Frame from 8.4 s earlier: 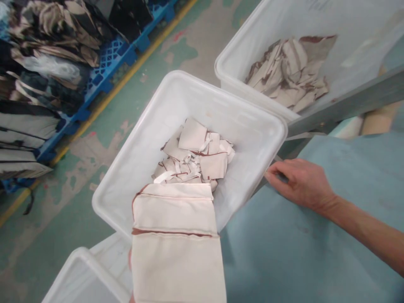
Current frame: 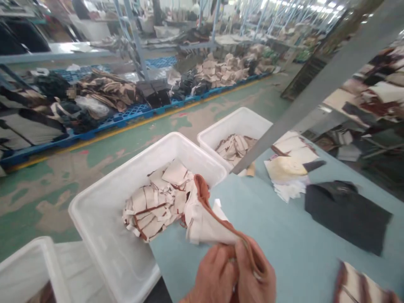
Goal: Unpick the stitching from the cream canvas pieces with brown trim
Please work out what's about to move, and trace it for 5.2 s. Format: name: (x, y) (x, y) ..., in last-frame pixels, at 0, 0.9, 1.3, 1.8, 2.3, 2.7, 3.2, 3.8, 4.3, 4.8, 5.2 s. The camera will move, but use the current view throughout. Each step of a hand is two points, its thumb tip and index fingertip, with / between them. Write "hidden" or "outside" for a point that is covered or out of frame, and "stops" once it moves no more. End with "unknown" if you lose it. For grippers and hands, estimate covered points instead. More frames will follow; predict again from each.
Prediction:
cream canvas pouch with brown lining: (213, 223) hidden hidden hidden hidden hidden hidden hidden outside outside outside

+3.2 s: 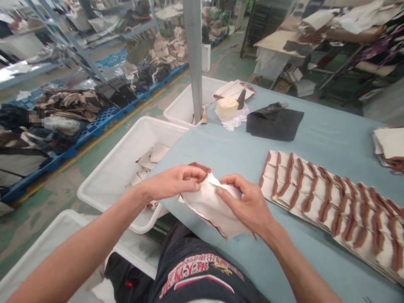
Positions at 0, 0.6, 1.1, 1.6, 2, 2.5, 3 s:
cream canvas pouch with brown lining: (211, 205) (209, 209) (209, 203) (219, 196) (232, 195) (237, 190) (225, 181)
left hand: (204, 194)/(201, 193) (205, 196)/(214, 198) (233, 255)/(231, 254) (244, 234)/(245, 234) (229, 163)/(227, 192) (224, 191)/(228, 186) (251, 215)/(245, 210)
right hand: (220, 189)/(218, 187) (234, 179)/(232, 186) (245, 240)/(244, 248) (246, 231)/(245, 230) (252, 206)/(249, 207) (258, 196)/(255, 203) (253, 205)/(251, 210)

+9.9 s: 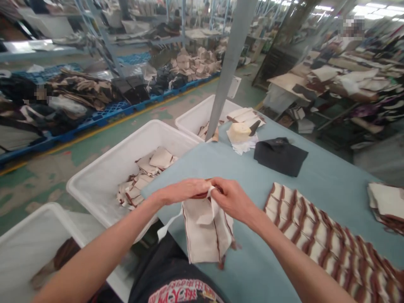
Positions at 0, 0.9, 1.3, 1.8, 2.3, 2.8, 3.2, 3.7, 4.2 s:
cream canvas pouch with brown lining: (207, 226) (203, 217) (210, 215) (202, 211) (201, 220) (200, 228) (202, 230) (195, 232) (153, 200)
white fabric strip: (208, 206) (213, 201) (216, 212) (221, 228) (221, 183) (223, 204) (223, 208) (224, 209) (206, 183)
left hand: (215, 192)/(208, 195) (203, 201)/(201, 205) (207, 198)/(200, 203) (198, 205)/(191, 211) (201, 201)/(198, 211) (210, 199)/(196, 220) (211, 218)/(199, 229) (208, 223)/(194, 224) (136, 194)/(121, 201)
right hand: (216, 190)/(207, 192) (220, 205)/(219, 206) (190, 273)/(189, 297) (218, 199)/(220, 215) (207, 188)/(205, 199) (207, 214)/(212, 221) (213, 218)/(215, 226) (209, 217)/(211, 227) (201, 165)/(196, 174)

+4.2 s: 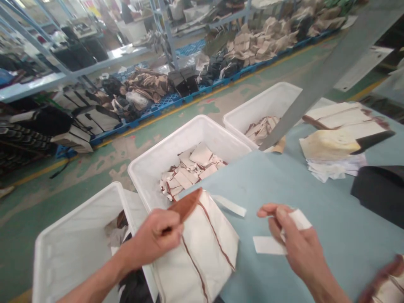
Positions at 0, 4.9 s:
cream canvas pouch with brown lining: (197, 246) (293, 271)
left hand: (178, 227)/(161, 236) (260, 272)/(252, 256)
right hand: (271, 207)/(256, 210) outside

